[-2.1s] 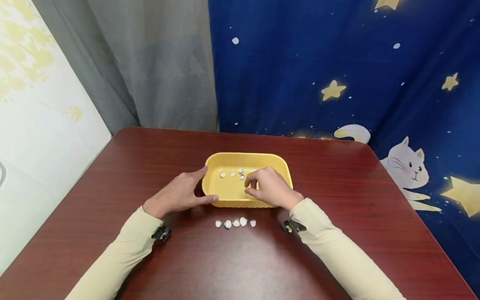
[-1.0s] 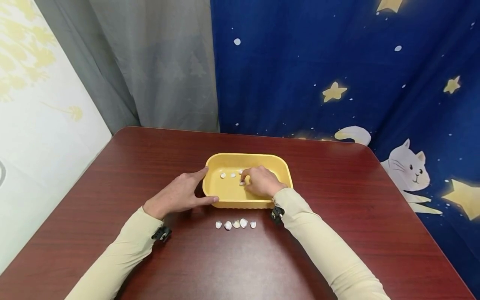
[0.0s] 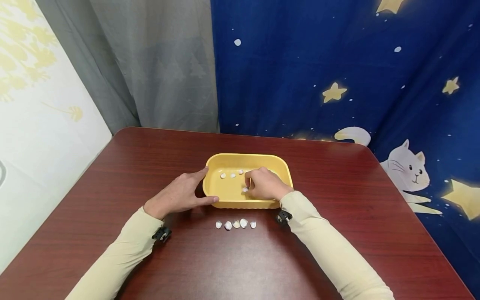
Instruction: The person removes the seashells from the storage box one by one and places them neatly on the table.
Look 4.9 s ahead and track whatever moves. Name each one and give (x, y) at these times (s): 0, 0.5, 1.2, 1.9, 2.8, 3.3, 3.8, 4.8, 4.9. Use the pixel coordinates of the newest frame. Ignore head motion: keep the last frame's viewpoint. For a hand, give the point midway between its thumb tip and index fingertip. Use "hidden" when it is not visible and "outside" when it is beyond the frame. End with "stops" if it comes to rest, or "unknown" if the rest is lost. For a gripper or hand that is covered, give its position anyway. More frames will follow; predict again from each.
small white seashell: (245, 190) (253, 189) (255, 210) (262, 223) stops
right hand: (243, 192) (251, 191) (254, 212) (262, 226) (258, 223) (246, 195) (237, 181) (244, 185) (244, 186)

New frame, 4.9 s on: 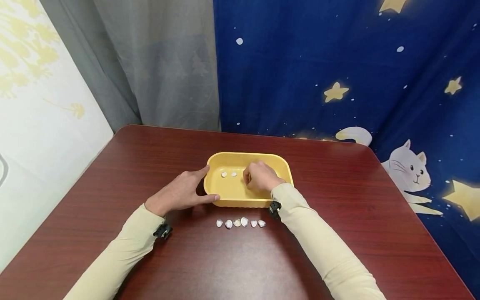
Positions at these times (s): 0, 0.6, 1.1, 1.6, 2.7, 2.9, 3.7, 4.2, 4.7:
small grey-white seashell: hidden hidden (256, 191) (264, 212) (270, 222) stops
right hand: (245, 185) (247, 190) (247, 193) (257, 216) (269, 227) (270, 228) (260, 208) (238, 188) (226, 178)

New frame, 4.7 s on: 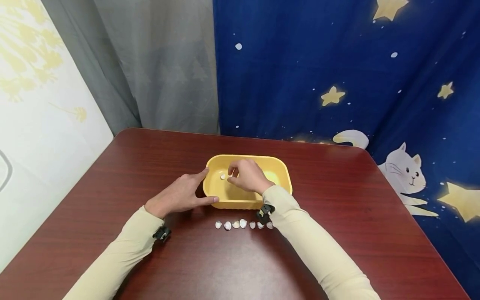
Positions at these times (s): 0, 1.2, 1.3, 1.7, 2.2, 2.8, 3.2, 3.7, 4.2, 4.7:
round cream-white seashell: (222, 177) (222, 177) (222, 177) (222, 179) (222, 184) (225, 191) (227, 210) (222, 235) (219, 233) (218, 235)
right hand: (225, 179) (218, 181) (217, 181) (216, 183) (218, 186) (220, 192) (223, 212) (218, 237) (213, 236) (213, 221)

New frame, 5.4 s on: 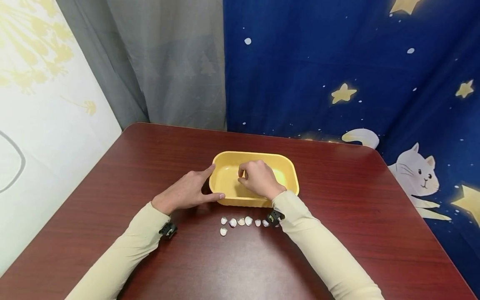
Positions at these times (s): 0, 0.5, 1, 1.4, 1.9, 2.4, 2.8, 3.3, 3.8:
tiny white seashell: (239, 174) (239, 174) (243, 182) (244, 184) hidden hidden hidden (243, 183) (240, 194)
right hand: (235, 179) (235, 178) (238, 182) (243, 184) (242, 187) (240, 187) (240, 184) (241, 184) (236, 193)

